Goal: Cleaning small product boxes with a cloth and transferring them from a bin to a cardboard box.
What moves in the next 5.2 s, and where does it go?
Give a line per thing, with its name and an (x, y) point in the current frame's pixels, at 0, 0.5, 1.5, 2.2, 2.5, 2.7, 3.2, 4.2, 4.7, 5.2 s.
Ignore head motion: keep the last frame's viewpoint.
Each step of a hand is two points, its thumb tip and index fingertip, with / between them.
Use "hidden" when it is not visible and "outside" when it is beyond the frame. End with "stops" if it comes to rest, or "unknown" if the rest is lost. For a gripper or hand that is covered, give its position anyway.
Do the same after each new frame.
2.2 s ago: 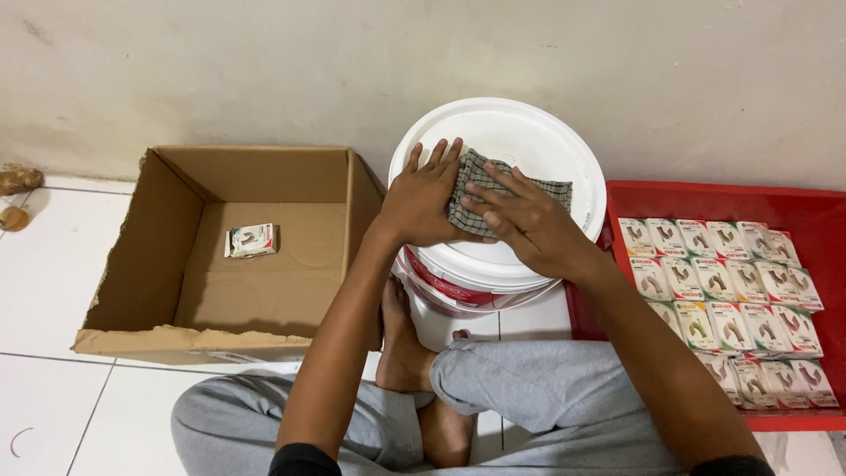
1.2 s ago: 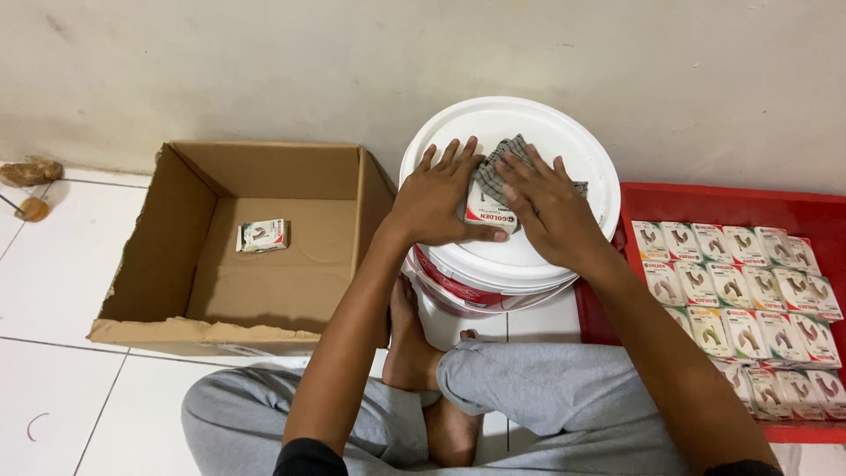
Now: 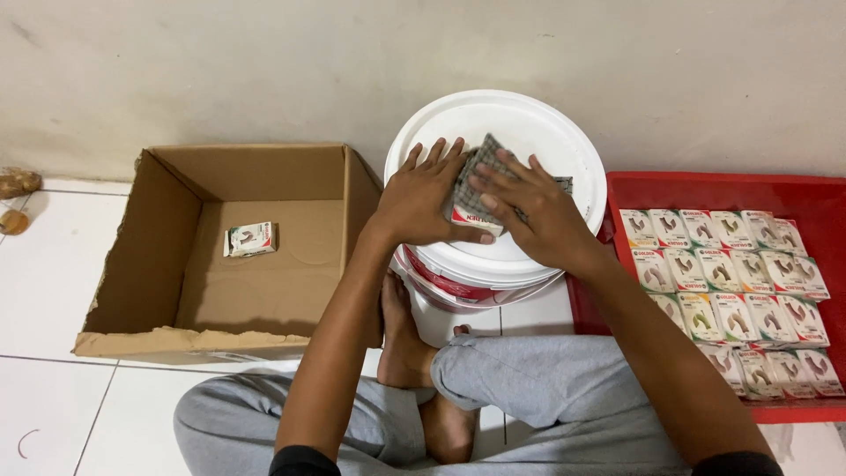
gray checkered cloth: (505, 180) (515, 173) (549, 162) (549, 162) (549, 162) (539, 164) (512, 187) (510, 193) (506, 198) (508, 200)
small white Golden product box: (477, 204) (481, 202) (487, 189) (488, 198) (480, 206) (484, 206) (482, 209) (480, 216) hidden hidden
left hand: (484, 245)/(470, 155) (488, 244)/(468, 157) (485, 221)/(482, 149) (482, 203)/(456, 200) (472, 251)/(454, 158) (479, 252)/(469, 171) unknown
right hand: (485, 205)/(470, 194) (507, 193)/(494, 167) (492, 225)/(497, 150) (507, 213)/(514, 203) (515, 246)/(512, 188) (519, 206)/(525, 161) (500, 222)/(494, 194) (491, 217)/(478, 198) (484, 229)/(467, 210) (484, 233)/(468, 214)

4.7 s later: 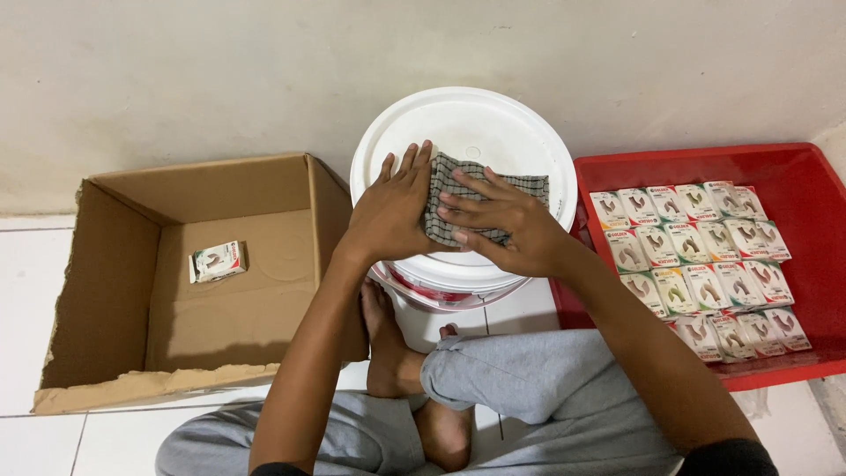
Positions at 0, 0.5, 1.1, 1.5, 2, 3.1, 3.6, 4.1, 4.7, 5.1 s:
gray checkered cloth: (476, 200) (478, 202) (478, 182) (478, 197) (478, 204) (482, 180) (484, 179) (485, 177) (480, 198) (484, 185)
right hand: (458, 228)/(438, 210) (458, 232)/(440, 214) (459, 213)/(442, 197) (457, 224)/(437, 206) (461, 223)/(445, 217) (466, 203)/(450, 185) (466, 202)/(451, 179) (469, 199)/(453, 180) (457, 218)/(448, 202) (469, 198)/(453, 183)

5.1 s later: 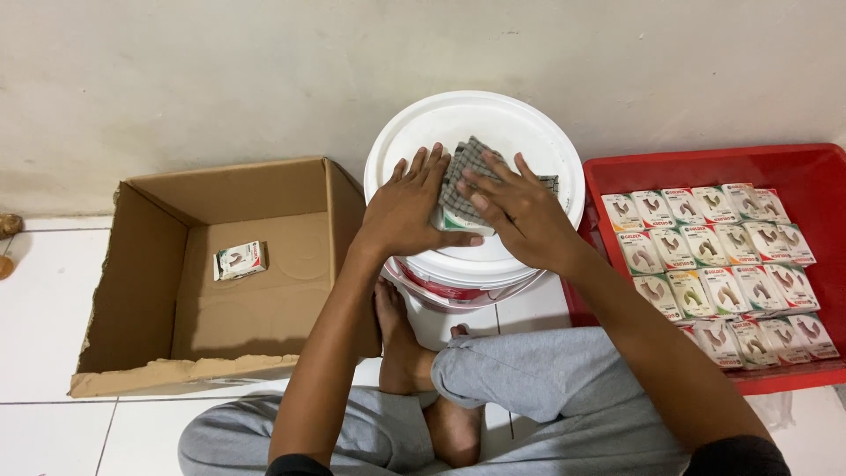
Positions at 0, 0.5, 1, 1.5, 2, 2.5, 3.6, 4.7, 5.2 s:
gray checkered cloth: (486, 182) (485, 192) (485, 199) (485, 203) (487, 191) (491, 192) (498, 179) (488, 197) (486, 194)
right hand: (475, 197)/(461, 184) (472, 208)/(455, 194) (473, 214)/(455, 204) (467, 225)/(455, 220) (470, 219)/(457, 201) (477, 233)/(459, 220) (474, 260)/(467, 195) (486, 232)/(455, 225) (477, 233)/(453, 220)

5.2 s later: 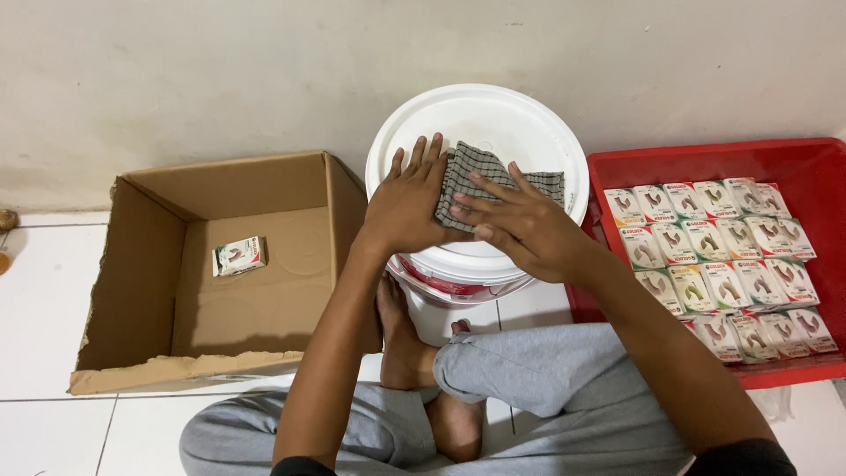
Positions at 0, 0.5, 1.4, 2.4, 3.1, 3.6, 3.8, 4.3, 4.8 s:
right hand: (479, 229)/(456, 215) (478, 232)/(455, 217) (483, 232)/(459, 219) (475, 276)/(458, 223) (468, 249)/(463, 194) (467, 263)/(456, 191) (473, 270)/(457, 217) (473, 265)/(455, 217) (466, 262)/(455, 212)

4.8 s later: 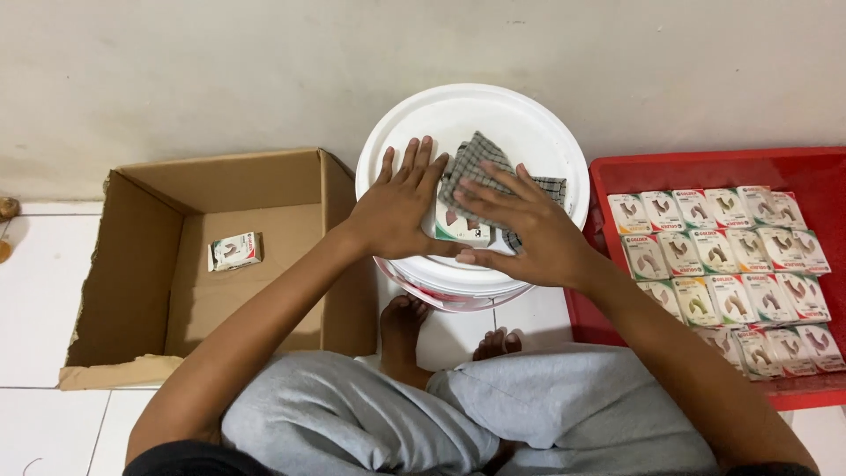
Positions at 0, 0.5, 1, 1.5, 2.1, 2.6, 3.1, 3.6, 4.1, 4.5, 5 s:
gray checkered cloth: (493, 182) (495, 185) (493, 180) (495, 179) (488, 197) (486, 197) (490, 202) (490, 202) (491, 189) (488, 201) (489, 197)
right hand: (463, 265)/(453, 211) (462, 254)/(457, 194) (469, 238)/(457, 195) (479, 227)/(463, 193) (482, 242)/(456, 221) (474, 252)/(453, 225) (479, 274)/(460, 238) (476, 291)/(457, 240) (473, 261)/(455, 222) (472, 264)/(453, 233) (473, 265)/(454, 231)

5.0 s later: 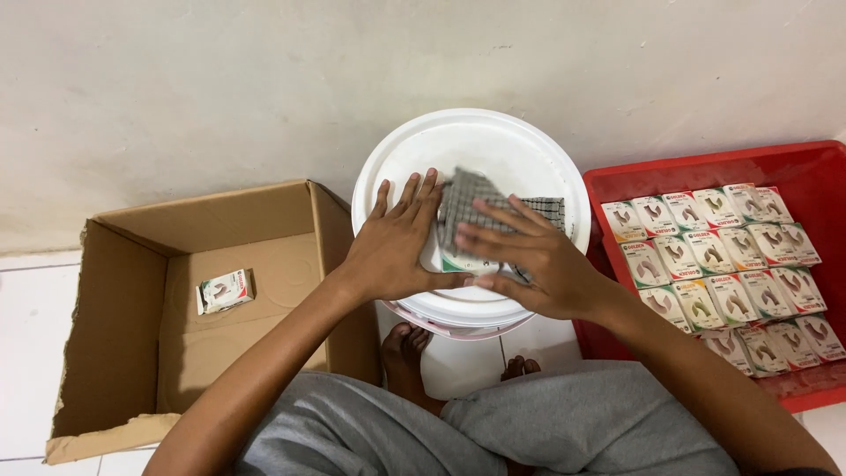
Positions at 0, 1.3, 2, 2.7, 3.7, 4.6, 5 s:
right hand: (478, 288)/(455, 254) (473, 316)/(455, 261) (471, 285)/(456, 230) (473, 286)/(457, 257) (471, 301)/(454, 265) (469, 311)/(451, 269) (466, 302)/(450, 250)

